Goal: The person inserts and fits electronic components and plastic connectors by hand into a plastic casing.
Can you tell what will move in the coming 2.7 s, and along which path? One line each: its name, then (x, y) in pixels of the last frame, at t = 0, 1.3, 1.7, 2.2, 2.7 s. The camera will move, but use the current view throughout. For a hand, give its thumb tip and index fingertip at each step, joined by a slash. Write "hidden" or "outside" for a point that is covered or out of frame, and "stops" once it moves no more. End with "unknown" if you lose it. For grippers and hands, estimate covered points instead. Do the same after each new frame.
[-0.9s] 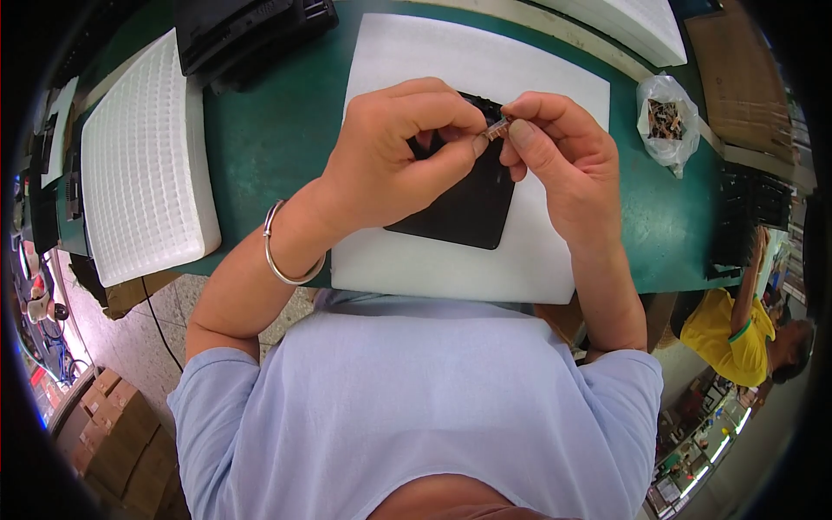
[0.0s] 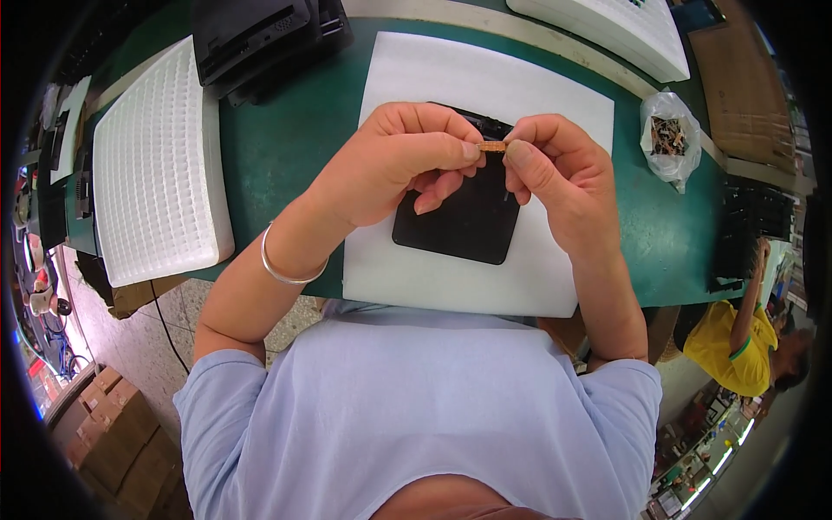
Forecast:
small brown circuit board with connector: (493, 147) (517, 161) (533, 186) (517, 189) (513, 193)
left hand: (467, 144)/(476, 157) (477, 153)/(484, 162) (447, 136)/(459, 102) stops
right hand: (513, 148)/(503, 145) (516, 179)/(517, 151) (534, 193)/(535, 176) (514, 196)/(518, 181) (510, 202)/(515, 187)

